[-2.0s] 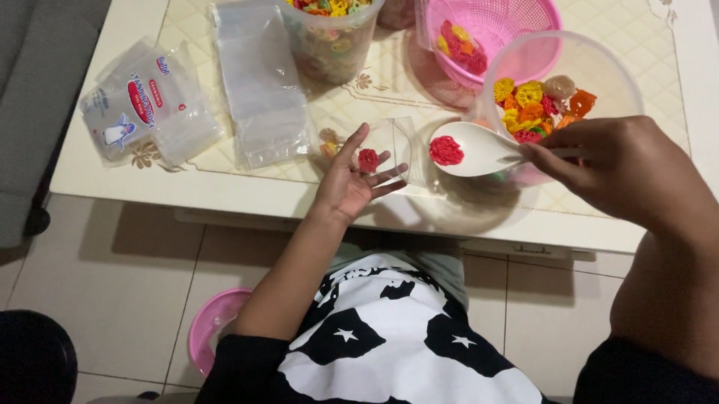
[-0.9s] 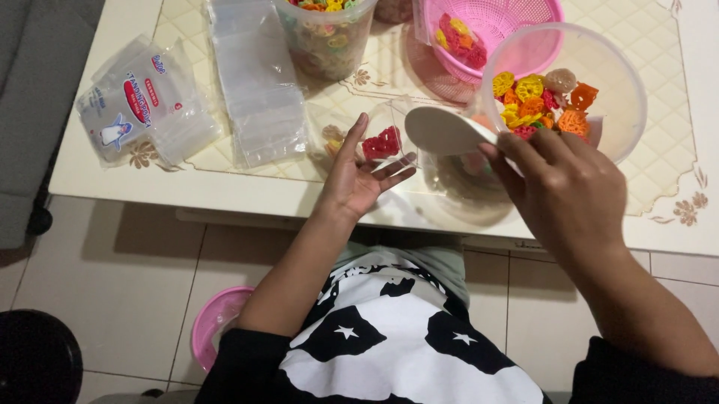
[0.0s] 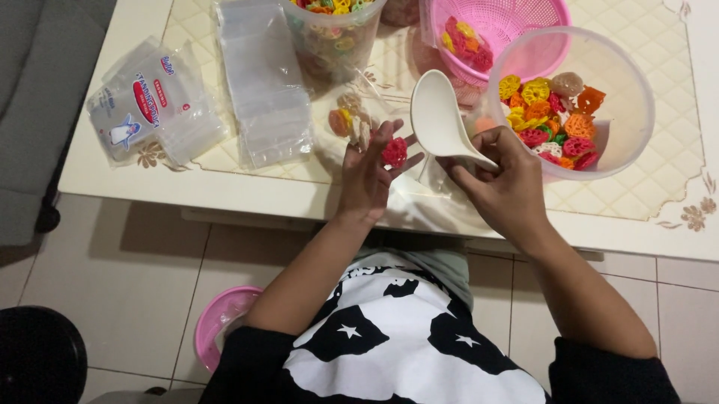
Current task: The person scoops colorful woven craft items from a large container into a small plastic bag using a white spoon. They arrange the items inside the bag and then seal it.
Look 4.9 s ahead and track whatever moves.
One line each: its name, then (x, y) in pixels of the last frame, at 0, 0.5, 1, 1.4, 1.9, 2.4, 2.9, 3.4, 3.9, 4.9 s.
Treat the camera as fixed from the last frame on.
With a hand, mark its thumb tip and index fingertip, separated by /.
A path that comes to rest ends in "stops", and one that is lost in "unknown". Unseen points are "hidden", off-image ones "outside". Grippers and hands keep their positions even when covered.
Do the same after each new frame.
white plastic spoon: (444, 129) (471, 128) (488, 117) (480, 115) (482, 107) (465, 108) (436, 136) (421, 142) (427, 140) (600, 56)
small clear plastic bag: (388, 146) (392, 150) (386, 145) (393, 153) (412, 154) (411, 164) (400, 142) (388, 147) (399, 142) (392, 136)
red woven piece: (401, 152) (405, 159) (405, 159) (419, 170) (440, 167) (440, 171) (420, 150) (424, 154) (428, 157) hidden
left hand: (386, 127)/(385, 124) (323, 120)/(358, 115) (326, 122)/(362, 104) (343, 120)/(374, 107) (341, 119)/(368, 120) (353, 152)/(384, 140) (352, 153)/(367, 128) (350, 156)/(366, 132) (351, 154)/(369, 129) (306, 118)/(366, 119)
right hand: (448, 161)/(466, 147) (440, 154)/(455, 186) (456, 153)/(477, 188) (452, 148)/(469, 183) (461, 138)/(476, 168) (474, 148)/(470, 137) (447, 178)/(446, 152) (442, 177)/(438, 146) (439, 174)/(438, 156) (634, 77)/(631, 125)

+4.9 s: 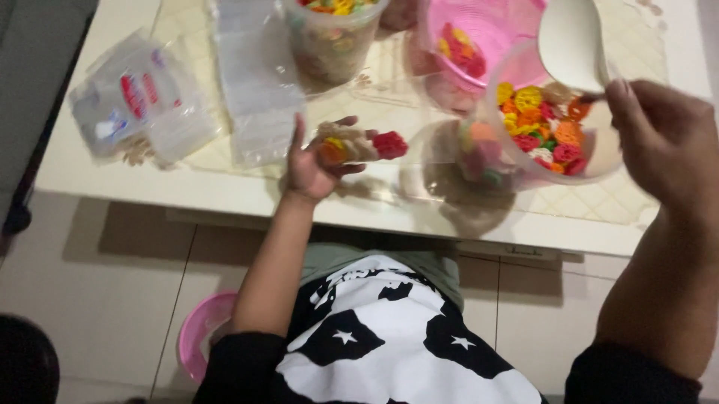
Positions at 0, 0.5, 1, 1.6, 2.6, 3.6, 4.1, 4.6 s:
white plastic spoon: (582, 62) (575, 96) (564, 102) (543, 108) (546, 110) (510, 117) (503, 119) (477, 132)
small clear plastic bag: (382, 137) (376, 141) (373, 139) (372, 136) (372, 137) (374, 138) (375, 137) (388, 150)
beige woven piece: hidden (499, 118) (499, 118) hidden (506, 108) (469, 121) (461, 124) (424, 128)
left hand: (296, 117)/(356, 119) (286, 113)/(342, 120) (287, 114)/(342, 119) (286, 113)/(339, 119) (288, 115)/(342, 120) (315, 118)/(357, 128) (318, 120)/(353, 131) (331, 129)/(364, 140)
right hand: (614, 82)/(611, 128) (600, 101)/(612, 104) (592, 97)/(601, 97) (569, 103)/(576, 110) (570, 109)/(583, 121) (548, 118)/(551, 119) (538, 121)/(544, 121) (498, 129)/(518, 131)

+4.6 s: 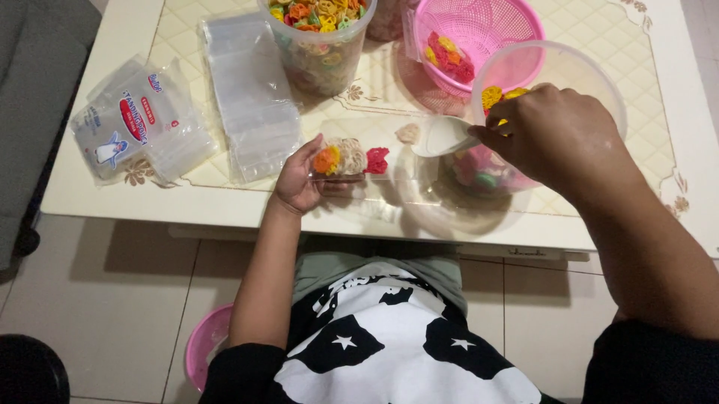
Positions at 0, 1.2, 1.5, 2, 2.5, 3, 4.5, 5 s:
white plastic spoon: (458, 136) (440, 122) (570, 72) (528, 110) (526, 122) (537, 109) (453, 144) (460, 152)
small clear plastic bag: (376, 157) (371, 153) (360, 135) (358, 134) (358, 136) (360, 142) (379, 165) (387, 169)
beige woven piece: (408, 134) (356, 130) (334, 125) (330, 124) (332, 124) (335, 127) (362, 147) (368, 150)
orange woven piece: hidden hidden hidden hidden (487, 121) (497, 109) (399, 143) (408, 153)
left hand: (319, 138)/(353, 148) (337, 156)/(349, 130) (321, 145)/(331, 128) (317, 142)/(332, 125) (318, 142)/(334, 126) (316, 145)/(332, 124) (335, 155)/(350, 146) (340, 162)/(360, 149)
right hand: (477, 133)/(498, 133) (467, 128)/(478, 121) (598, 72)/(621, 74) (542, 109)/(565, 111) (539, 117)/(564, 123) (560, 106)/(579, 123) (469, 141)/(490, 139) (469, 146)/(503, 149)

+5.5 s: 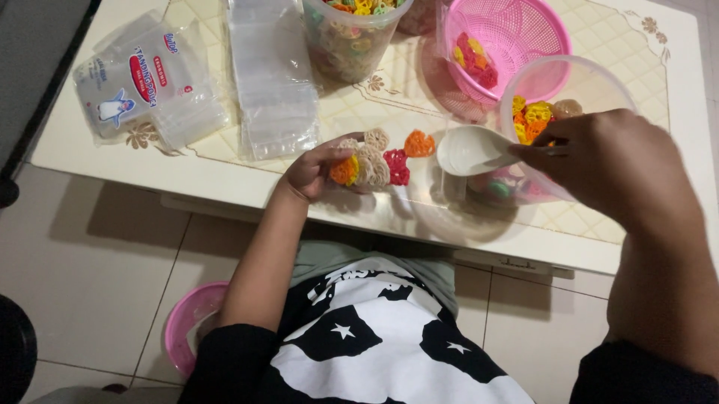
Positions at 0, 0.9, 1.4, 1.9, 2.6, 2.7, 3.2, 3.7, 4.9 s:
white plastic spoon: (494, 150) (470, 143) (569, 110) (589, 121) (555, 126) (557, 128) (552, 131) (570, 123) (490, 124)
small clear plastic bag: (397, 163) (396, 157) (353, 99) (346, 93) (352, 99) (351, 98) (352, 98) (354, 103) (386, 138)
beige woven piece: (376, 139) (373, 141) (328, 105) (318, 106) (324, 107) (323, 107) (323, 107) (330, 106) (351, 129)
orange woven piece: (419, 144) (401, 141) (350, 92) (337, 84) (342, 88) (342, 88) (343, 89) (350, 93) (378, 128)
yellow woven piece: hidden hidden hidden hidden hidden hidden (514, 142) (526, 123) (414, 150)
left hand: (349, 154)/(374, 138) (355, 176)/(377, 155) (341, 151)/(345, 113) (345, 145)/(354, 118) (343, 146)/(350, 112) (342, 146)/(350, 111) (343, 145)/(352, 116) (345, 148)/(355, 117) (352, 171)/(373, 154)
right hand: (513, 155)/(557, 156) (483, 147)/(515, 156) (603, 117)/(623, 133) (617, 123)/(636, 131) (585, 126)/(594, 125) (587, 130)/(596, 132) (568, 131)/(586, 132) (595, 124)/(610, 137) (529, 127)/(540, 122)

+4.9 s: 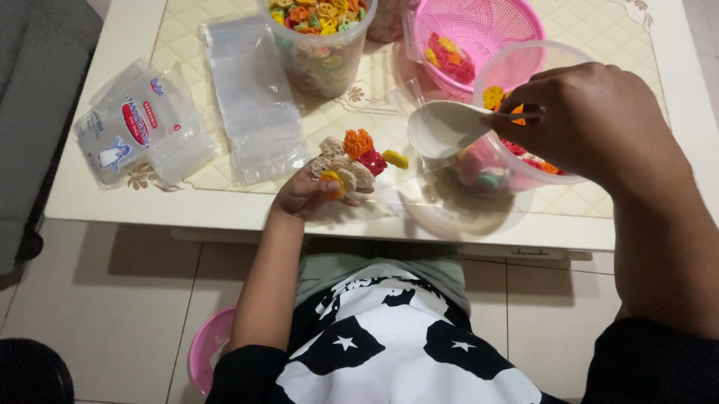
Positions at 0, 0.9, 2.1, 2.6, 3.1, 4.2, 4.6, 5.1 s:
white plastic spoon: (463, 125) (549, 103) (538, 127) (560, 112) (502, 127) (511, 107) (553, 117) (548, 119)
small clear plastic bag: (366, 151) (337, 124) (344, 125) (354, 154) (355, 160) (358, 140) (336, 114) (330, 113)
beige woven piece: (331, 147) (310, 131) (313, 133) (324, 142) (328, 144) (330, 136) (309, 130) (304, 131)
orange woven piece: (357, 143) (335, 120) (336, 120) (350, 140) (352, 144) (355, 130) (331, 112) (324, 112)
yellow woven piece: (395, 159) (375, 121) (378, 122) (385, 164) (386, 170) (384, 142) (368, 110) (361, 108)
red woven piece: hidden hidden (493, 132) (510, 114) (448, 135) (379, 123) (347, 94) (339, 92)
left hand: (337, 188)/(357, 168) (318, 161)/(330, 133) (320, 160)/(336, 140) (315, 166)/(336, 159) (316, 167)/(344, 161) (320, 153)/(347, 144) (323, 156)/(330, 125) (326, 163)/(329, 124)
right hand: (500, 123)/(512, 116) (574, 107)/(592, 109) (552, 122)/(590, 144) (585, 112)/(599, 122) (538, 122)/(560, 131) (538, 108)/(565, 119) (591, 130)/(601, 128) (586, 127)/(595, 117)

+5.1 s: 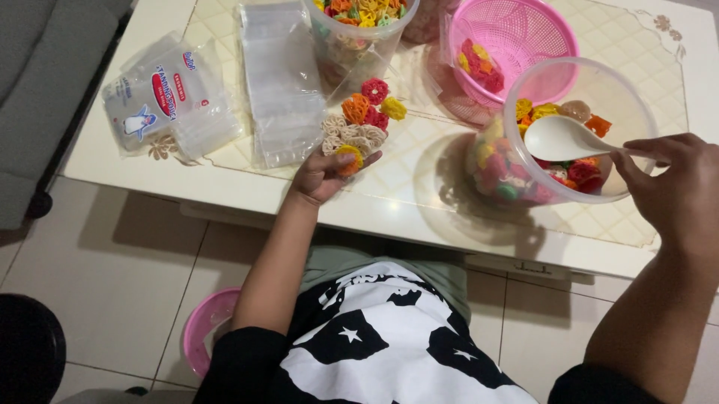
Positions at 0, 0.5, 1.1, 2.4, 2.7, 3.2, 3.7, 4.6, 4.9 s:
white plastic spoon: (579, 141) (624, 145) stops
small clear plastic bag: (362, 110) (361, 111) (372, 124) (399, 163) (401, 160) (398, 166) stops
large clear plastic container: (570, 134) (570, 134) (610, 133) (621, 139) stops
beige woven piece: (334, 125) (333, 120) (344, 130) (374, 168) (378, 168) (372, 177) (376, 180) stops
orange woven piece: (356, 108) (354, 106) (369, 119) (392, 153) (391, 149) (384, 157) (387, 161) stops
yellow woven piece: (393, 108) (392, 105) (407, 126) (429, 156) (425, 144) (417, 148) stops
red woven piece: (374, 90) (373, 88) (391, 105) (411, 142) (405, 134) (396, 141) (397, 144) stops
left hand: (352, 159)/(359, 121) (350, 155)/(353, 113) (358, 167)/(367, 131) (394, 132)/(392, 131) (396, 115)/(393, 115) (403, 118)/(401, 119) (402, 121)/(401, 122) (405, 129)/(403, 127) (405, 130)/(403, 126)
right hand: (617, 153)/(627, 145) (457, 181)/(479, 129) (466, 146)/(539, 100) (429, 129)/(431, 133) (423, 119)/(423, 122) (414, 125)/(414, 124) (414, 127)/(415, 124) (412, 131)/(415, 127) (412, 132)/(414, 129)

